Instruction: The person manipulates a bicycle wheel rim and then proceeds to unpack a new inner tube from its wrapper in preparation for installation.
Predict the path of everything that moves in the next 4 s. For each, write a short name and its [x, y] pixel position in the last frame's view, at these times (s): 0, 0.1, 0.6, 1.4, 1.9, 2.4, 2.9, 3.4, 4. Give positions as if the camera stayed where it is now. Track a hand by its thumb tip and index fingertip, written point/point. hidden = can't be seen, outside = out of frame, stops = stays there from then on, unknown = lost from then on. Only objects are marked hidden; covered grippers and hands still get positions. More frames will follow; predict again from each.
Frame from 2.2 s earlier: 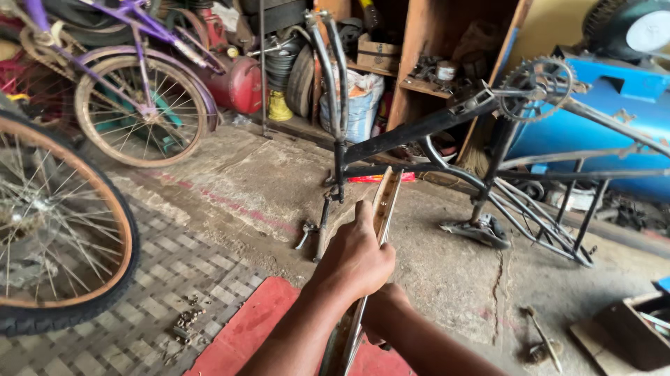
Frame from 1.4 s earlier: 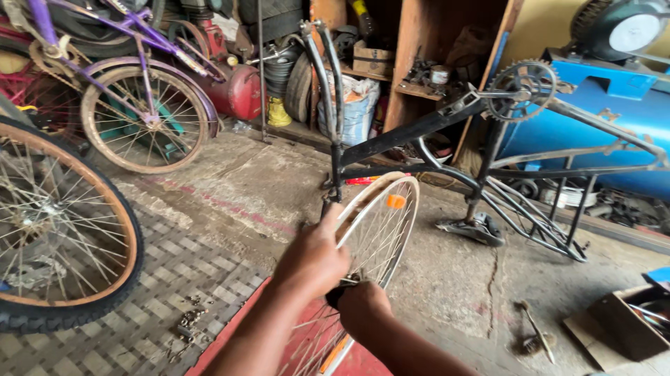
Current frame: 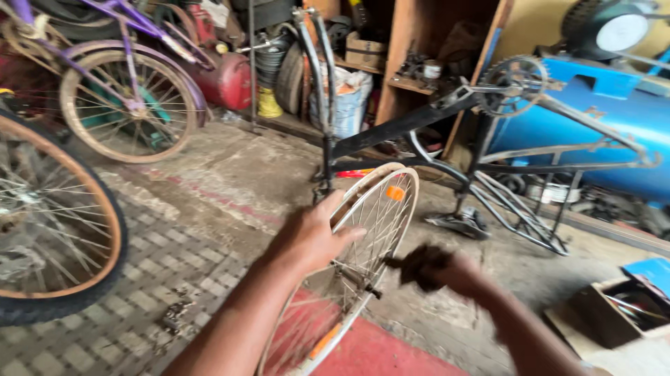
spoked bicycle wheel rim with orange reflectors: [349, 277] [350, 276] [344, 294] [341, 283] [331, 270] [340, 269] [348, 267] [351, 257] [354, 260]
dirty dark rag: [421, 267] [471, 244] [421, 274] [360, 319] [360, 283] [383, 256] [366, 280] [348, 280] [436, 181]
left hand: [360, 231]/[341, 195] [366, 231]/[353, 189] [360, 189]/[344, 192] [327, 279]/[330, 240] [334, 223]/[316, 208] [344, 211]/[325, 199] [360, 211]/[337, 194] [362, 210]/[341, 193] [357, 222]/[333, 188]
right hand: [420, 272]/[411, 274] [476, 249]/[480, 248] [429, 290]/[441, 277] [349, 314]/[360, 311] [348, 293]/[358, 295] [372, 271]/[376, 255] [348, 317]/[346, 297] [349, 314]/[344, 297] [433, 192]/[442, 175]

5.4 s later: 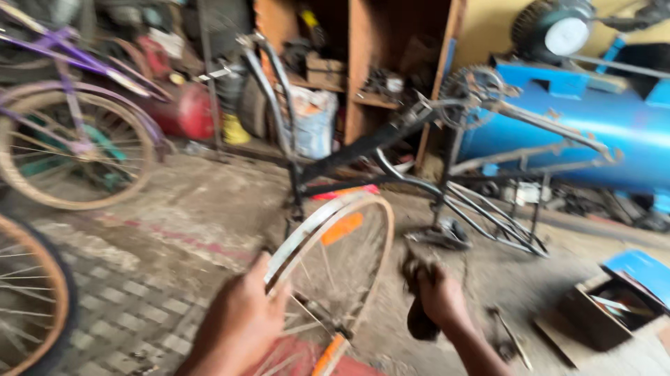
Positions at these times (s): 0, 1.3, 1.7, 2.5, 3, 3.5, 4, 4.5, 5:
spoked bicycle wheel rim with orange reflectors: [319, 311] [382, 273] [376, 302] [310, 325] [316, 329] [319, 329] [322, 319] [337, 326] [313, 337]
hand scrub brush: hidden hidden [464, 201] [405, 231] [359, 228] [385, 222] [392, 225] [387, 226] [424, 233]
left hand: [287, 285]/[272, 261] [378, 245]/[360, 232] [384, 271]/[347, 252] [301, 265]/[263, 269] [312, 264]/[271, 264] [284, 276]/[262, 259] [296, 269]/[279, 263] [284, 294]/[263, 282] [317, 279]/[284, 257]

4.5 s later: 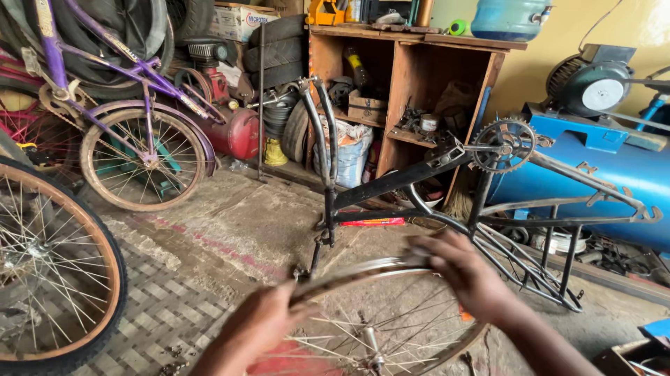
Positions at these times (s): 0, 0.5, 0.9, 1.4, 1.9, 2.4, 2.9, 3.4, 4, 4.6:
spoked bicycle wheel rim with orange reflectors: [368, 339] [348, 345] [370, 343] [371, 349] [387, 340] [373, 347] [371, 344] [376, 348] [377, 346] [366, 358]
hand scrub brush: [421, 254] [455, 263] [427, 252] [445, 253] [427, 254] [433, 261] [368, 260] [372, 274] [410, 244] [451, 259]
left hand: [325, 304]/[305, 291] [356, 292]/[328, 270] [337, 302]/[315, 280] [359, 295]/[338, 292] [328, 327]/[315, 321] [376, 300]/[350, 289] [363, 300]/[339, 289] [351, 306]/[330, 295] [337, 313]/[319, 292] [362, 291]/[348, 283]
right hand: [431, 262]/[413, 241] [438, 266]/[425, 245] [435, 262]/[411, 241] [436, 257]/[413, 236] [437, 258]/[422, 244] [424, 268]/[417, 246] [389, 274]/[378, 257] [390, 273]/[384, 258] [413, 252]/[406, 243] [442, 248]/[430, 243]

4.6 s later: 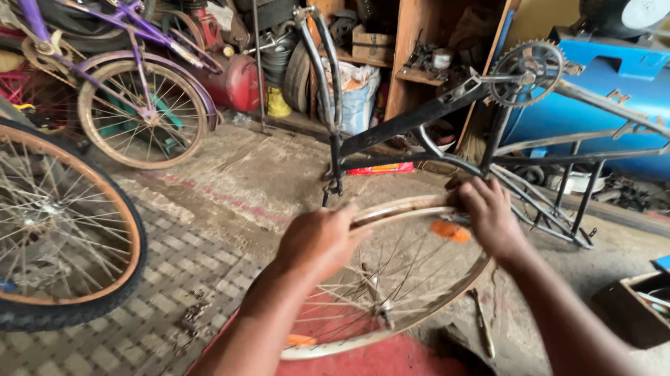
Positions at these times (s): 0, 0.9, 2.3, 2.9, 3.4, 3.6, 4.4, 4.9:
spoked bicycle wheel rim with orange reflectors: [373, 292] [387, 290] [410, 298] [411, 273] [418, 282] [412, 281] [335, 315] [339, 328]
dirty dark rag: [461, 350] [461, 350] [461, 350] [461, 350] [509, 183] [411, 215] [403, 246] [429, 250]
hand scrub brush: [461, 195] [469, 190] [575, 220] [500, 343] stops
left hand: [367, 231]/[354, 224] [365, 235]/[351, 230] [363, 247]/[345, 234] [382, 240]/[368, 211] [408, 278]/[394, 218] [401, 273]/[389, 234] [353, 257]/[339, 234] [361, 258]/[338, 243]
right hand: [452, 186]/[438, 181] [451, 182]/[438, 176] [572, 206]/[574, 208] [492, 309]/[495, 303] [497, 192]/[496, 179] [417, 257]/[409, 242] [396, 246]/[398, 222] [435, 235]/[444, 220]

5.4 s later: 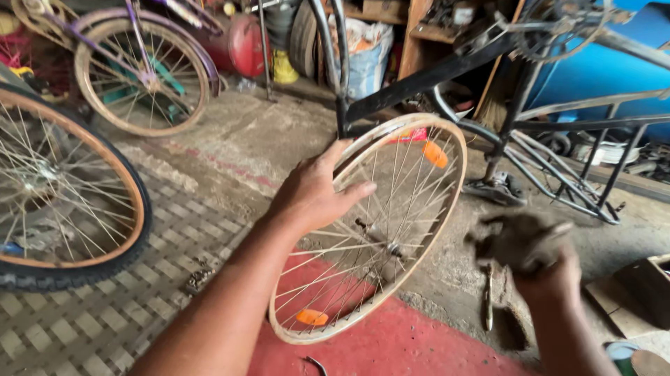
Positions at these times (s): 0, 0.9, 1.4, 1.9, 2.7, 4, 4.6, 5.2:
spoked bicycle wheel rim with orange reflectors: [375, 236] [374, 207] [381, 206] [388, 198] [407, 195] [421, 195] [400, 199] [403, 198]
dirty dark rag: [518, 242] [397, 334] [410, 332] [378, 328] [357, 343] [365, 325] [368, 325] [352, 327]
left hand: [366, 180]/[348, 143] [370, 145]/[360, 120] [375, 148]/[364, 122] [362, 166]/[351, 147] [352, 196]/[341, 190] [359, 197]/[350, 193] [338, 185]/[324, 182] [348, 195]/[328, 189]
right hand: [545, 232]/[530, 227] [368, 323]/[371, 305] [370, 326]/[372, 301] [360, 331]/[375, 302] [368, 316]/[380, 290] [354, 314]/[368, 298] [355, 313]/[372, 286] [354, 315]/[374, 288]

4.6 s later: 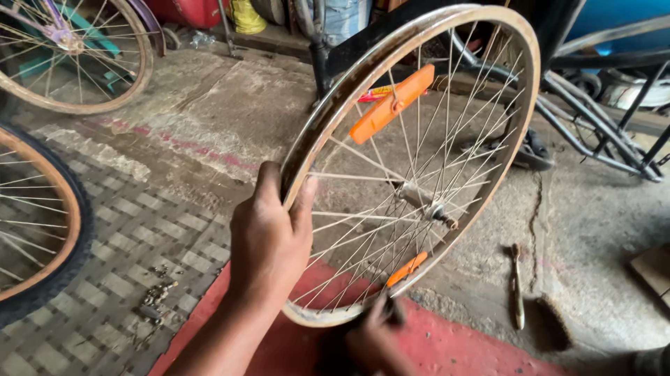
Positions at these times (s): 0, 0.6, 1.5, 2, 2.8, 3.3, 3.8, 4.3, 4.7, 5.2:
spoked bicycle wheel rim with orange reflectors: [417, 194] [424, 194] [451, 199] [456, 206] [437, 193] [437, 194] [445, 198] [438, 198] [454, 190] [463, 190]
dirty dark rag: [372, 326] [353, 330] [341, 324] [328, 324] [363, 328] [335, 342] [344, 339] [345, 338] [359, 332] [359, 336]
left hand: [316, 179]/[294, 174] [333, 196]/[300, 187] [353, 202]/[326, 196] [342, 204]/[325, 171] [349, 174]/[320, 177] [331, 187]/[311, 186] [366, 173]/[334, 177] [350, 192]/[328, 198] [399, 182]/[365, 190] [397, 196]/[365, 202]
right hand: [356, 316]/[374, 281] [355, 319]/[375, 282] [347, 309]/[374, 283] [338, 307]/[354, 291] [353, 319]/[378, 281] [341, 320]/[365, 282] [348, 315]/[381, 281] [338, 325]/[373, 284] [354, 318]/[384, 282] [367, 318]/[382, 284]

